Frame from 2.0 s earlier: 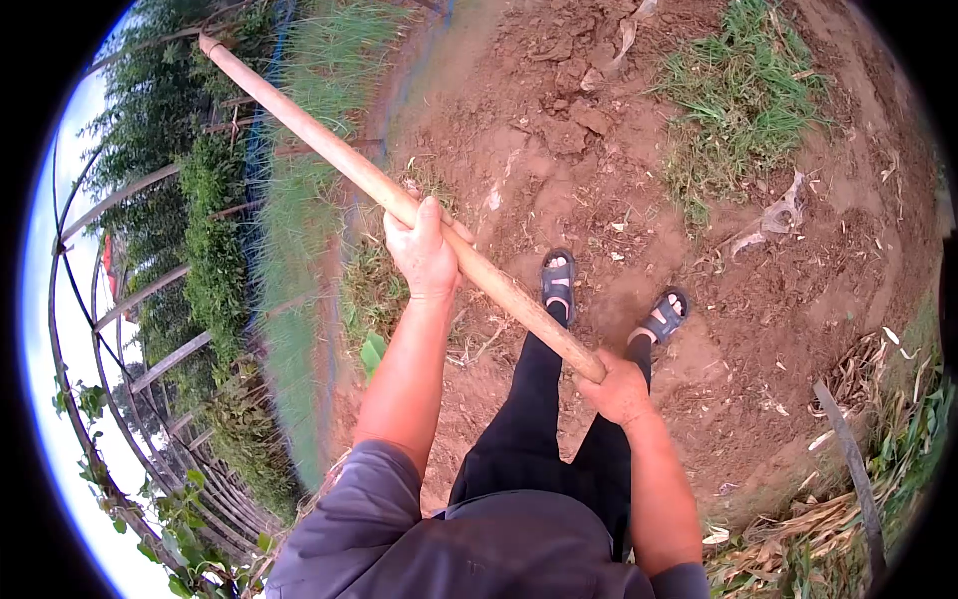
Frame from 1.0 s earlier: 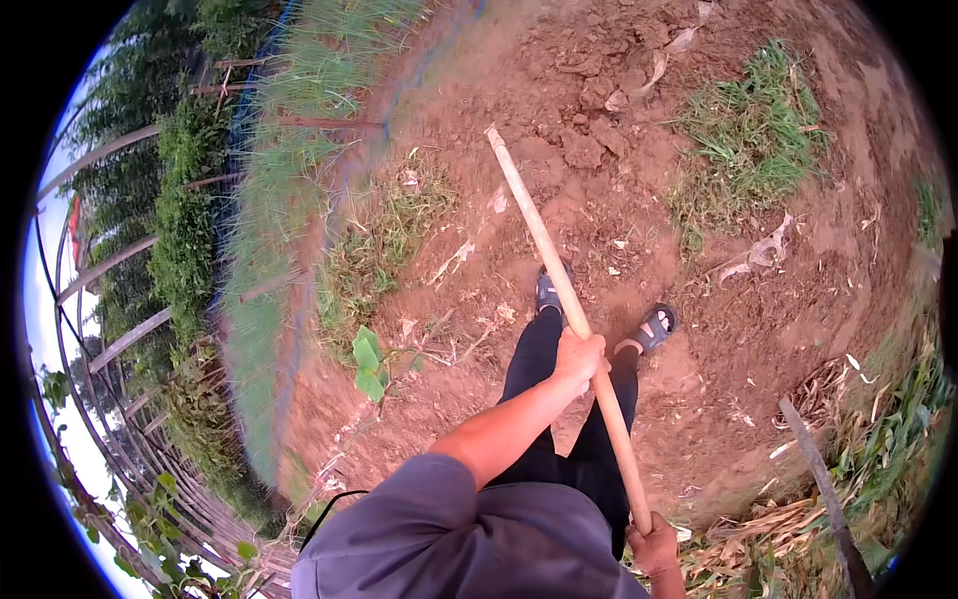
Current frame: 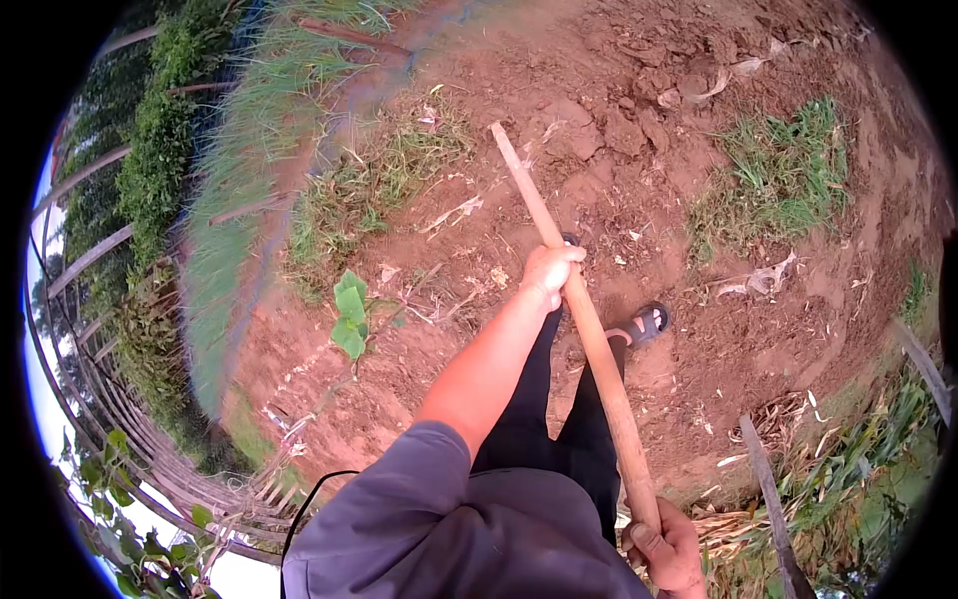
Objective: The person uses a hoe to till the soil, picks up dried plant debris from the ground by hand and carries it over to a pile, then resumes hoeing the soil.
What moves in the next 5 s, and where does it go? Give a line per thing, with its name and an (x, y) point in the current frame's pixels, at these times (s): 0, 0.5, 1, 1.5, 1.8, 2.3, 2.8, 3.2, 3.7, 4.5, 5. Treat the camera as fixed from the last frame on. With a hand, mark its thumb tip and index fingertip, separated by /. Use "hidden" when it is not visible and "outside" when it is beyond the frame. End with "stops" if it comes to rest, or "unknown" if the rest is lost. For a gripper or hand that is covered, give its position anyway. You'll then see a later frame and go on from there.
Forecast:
wooden-handled hoe: (590, 322) (578, 370) (364, 305) (514, 354) (485, 389) (474, 382) (421, 329) (461, 376) (419, 326) (447, 401) (443, 380)
left hand: (585, 254)/(580, 256) (580, 327)/(576, 330) (409, 347)/(386, 329) (550, 383)/(540, 378) (494, 333)/(490, 333) (481, 347)/(473, 343) (440, 334)/(435, 332) (463, 349)/(461, 349) (434, 332)/(429, 332) (457, 362)/(454, 360) (443, 336)/(441, 337)
right hand: (633, 524)/(631, 514) (606, 549)/(614, 541) (563, 460)/(569, 445) (585, 510)/(595, 510) (519, 541)/(525, 539) (528, 523)/(538, 520) (534, 488)/(541, 482) (529, 514)/(538, 510) (554, 471)/(558, 467) (523, 567)/(526, 554) (522, 517)/(527, 512)

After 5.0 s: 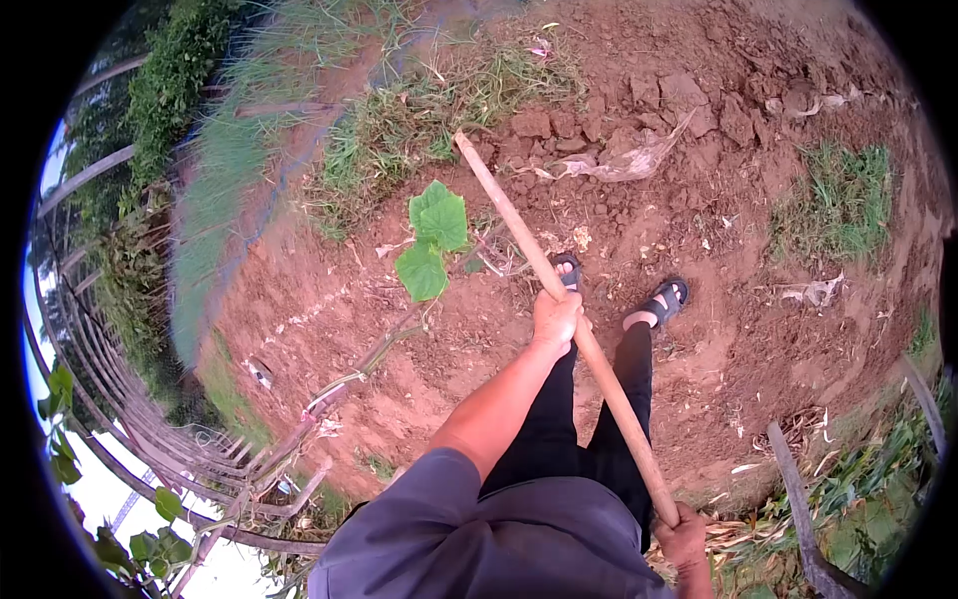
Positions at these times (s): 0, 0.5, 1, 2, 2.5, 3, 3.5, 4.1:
wooden-handled hoe: (582, 335) (610, 334) (884, 251) hidden outside outside (620, 7) (620, 7)
left hand: (580, 280)/(574, 282) (609, 291)/(601, 288) (837, 141)/(828, 148) (659, 204)/(655, 198) (743, 209)/(736, 201) (719, 195)/(716, 192) (724, 191)/(722, 189) (712, 194)/(711, 191)
right hand: (658, 512)/(661, 506) (689, 518)/(695, 508) unknown

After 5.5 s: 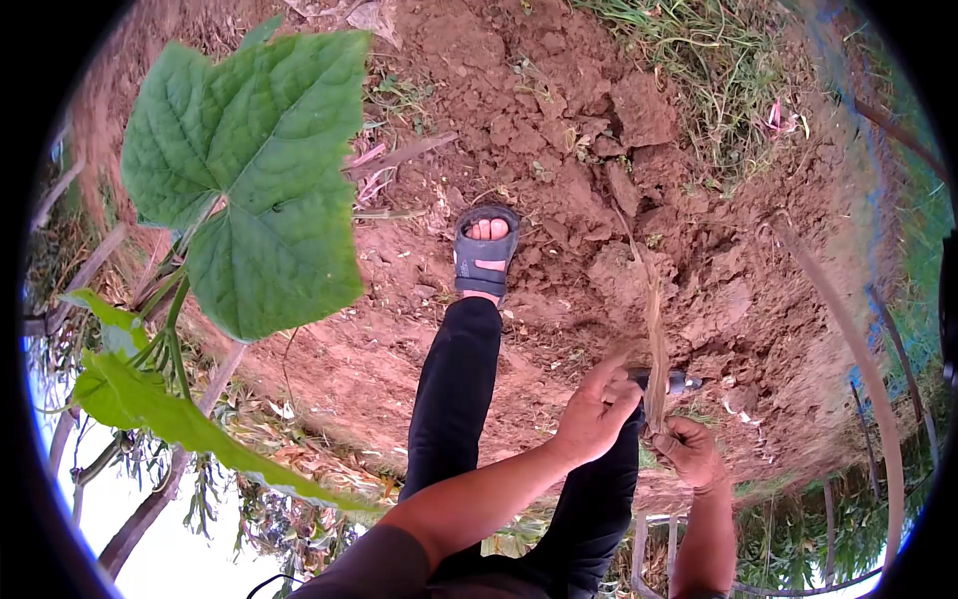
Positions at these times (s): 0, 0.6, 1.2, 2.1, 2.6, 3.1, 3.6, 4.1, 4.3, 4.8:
bunch of dried tan debris strips: (654, 337) (655, 400) (632, 432) (631, 384) (629, 368) (623, 413) (428, 400) outside (700, 582) (772, 514)
left hand: (635, 395)/(624, 358) (659, 442)/(660, 409) (632, 476)/(622, 470) (630, 432)/(634, 422) (629, 429)/(638, 419) (630, 465)/(635, 457) outside outside outside (776, 544)/(775, 544)
right hand: (654, 442)/(649, 431) (637, 447)/(640, 423) (648, 368)/(647, 364) (669, 345)/(667, 336) (648, 340)/(645, 330) (670, 557)/(672, 546) outside (591, 582)/(587, 575) (596, 578)/(590, 573) (692, 540)/(688, 533)

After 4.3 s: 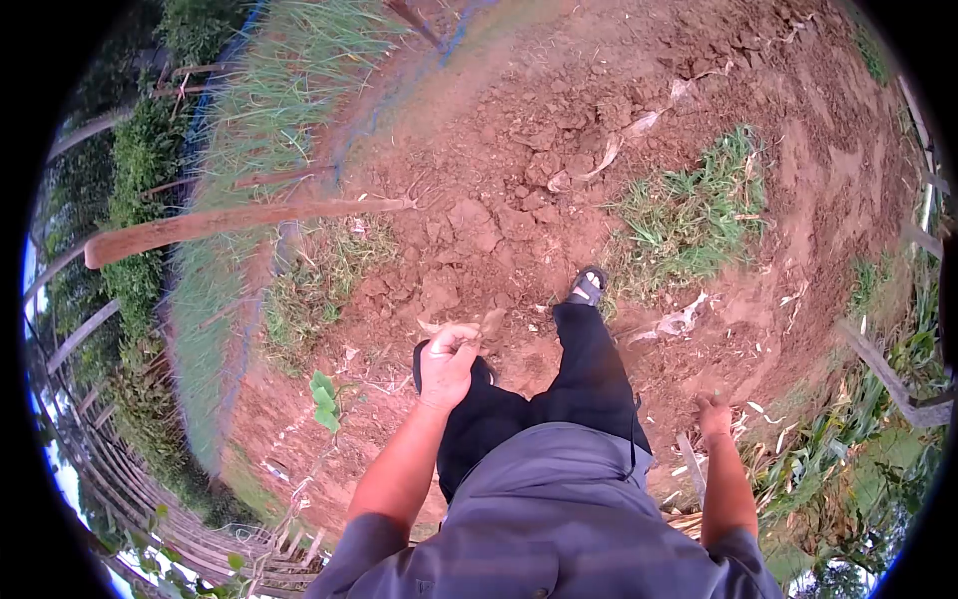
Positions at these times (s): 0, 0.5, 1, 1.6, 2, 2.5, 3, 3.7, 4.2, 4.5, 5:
bunch of dried tan debris strips: (467, 326) (620, 99) (590, 85) (586, 99) (590, 95) (605, 82) (610, 63) (614, 75) (614, 76) (597, 89) (597, 105)
dried tan debris strip: (641, 126) (641, 126) (641, 126) (624, 140) (629, 135) (635, 93) (639, 72) (676, 88) (676, 83) hidden hidden
left hand: (476, 339)/(478, 336) (612, 109)/(618, 109) (583, 107)/(589, 106) (586, 109)/(589, 108) (588, 101)/(590, 101) (604, 87)/(605, 90) (598, 59)/(604, 63) (612, 80)/(615, 84) (619, 84)/(616, 91) (599, 98)/(593, 102) (593, 117)/(588, 116)
right hand: (697, 397)/(696, 398) (705, 237)/(703, 239) (607, 148)/(611, 159) (637, 125)/(631, 124) (621, 128)/(621, 127) (613, 95)/(619, 96) (627, 82)/(657, 100) (706, 64)/(702, 63) (673, 63)/(665, 65) (604, 84)/(604, 91) (597, 105)/(620, 100)

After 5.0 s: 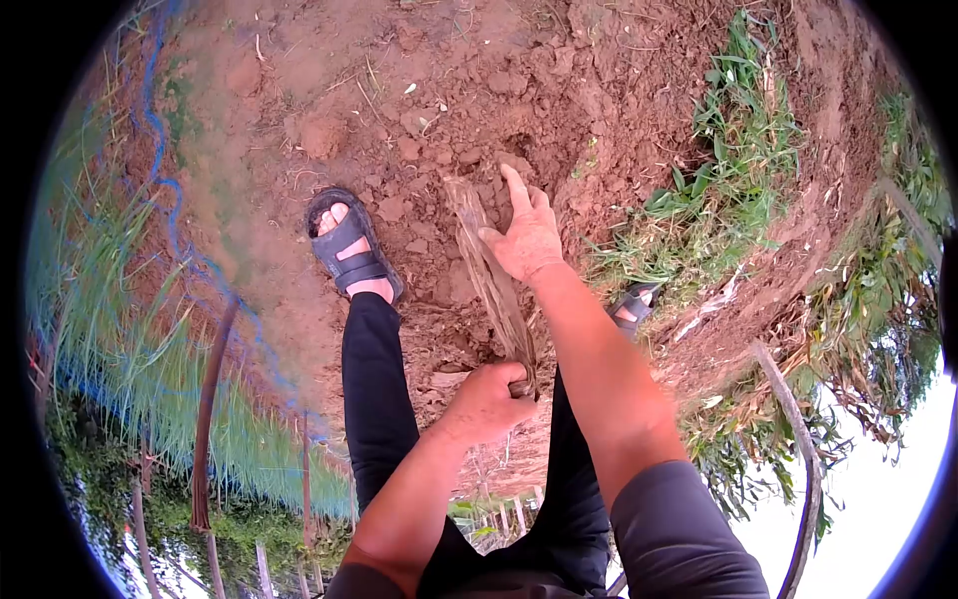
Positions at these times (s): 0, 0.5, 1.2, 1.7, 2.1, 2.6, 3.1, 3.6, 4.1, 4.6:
bunch of dried tan debris strips: (497, 292) (481, 304) (564, 431) hidden hidden hidden hidden hidden hidden hidden
left hand: (527, 405)/(517, 398) (529, 402)/(514, 397) (539, 479)/(529, 458) unknown
right hand: (484, 232)/(511, 165) (481, 283)/(475, 227) (601, 404)/(588, 389) unknown

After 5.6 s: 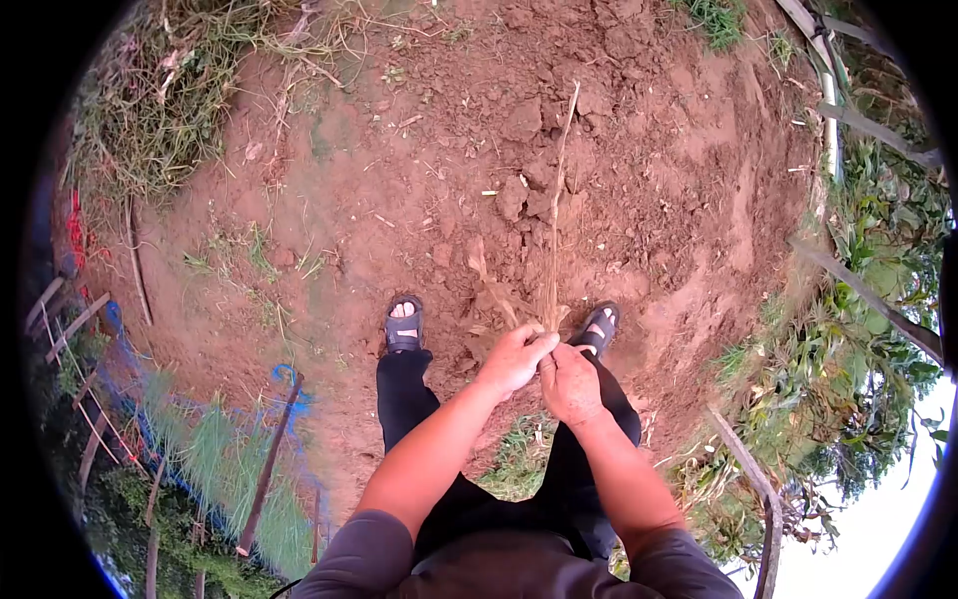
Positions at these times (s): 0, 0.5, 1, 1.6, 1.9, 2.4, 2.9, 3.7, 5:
bunch of dried tan debris strips: (516, 307) (618, 209) (571, 232) (571, 208) (573, 200) (591, 180) (603, 198) (577, 104) (605, 135)
left hand: (551, 333)/(548, 334) (644, 284)/(636, 290) (623, 285)/(610, 292) (628, 234)/(627, 246) (631, 217)/(629, 232) (642, 195)/(636, 203) (660, 216)/(655, 225) (579, 114)/(582, 115) (628, 152)/(626, 161)
right hand: (542, 356)/(543, 348) (644, 189)/(639, 189) (553, 149)/(563, 152) (552, 166)/(553, 171) (553, 158)/(551, 160) (625, 121)/(617, 119) (553, 175)/(566, 188) (594, 105)/(589, 93) (604, 96)/(597, 102)

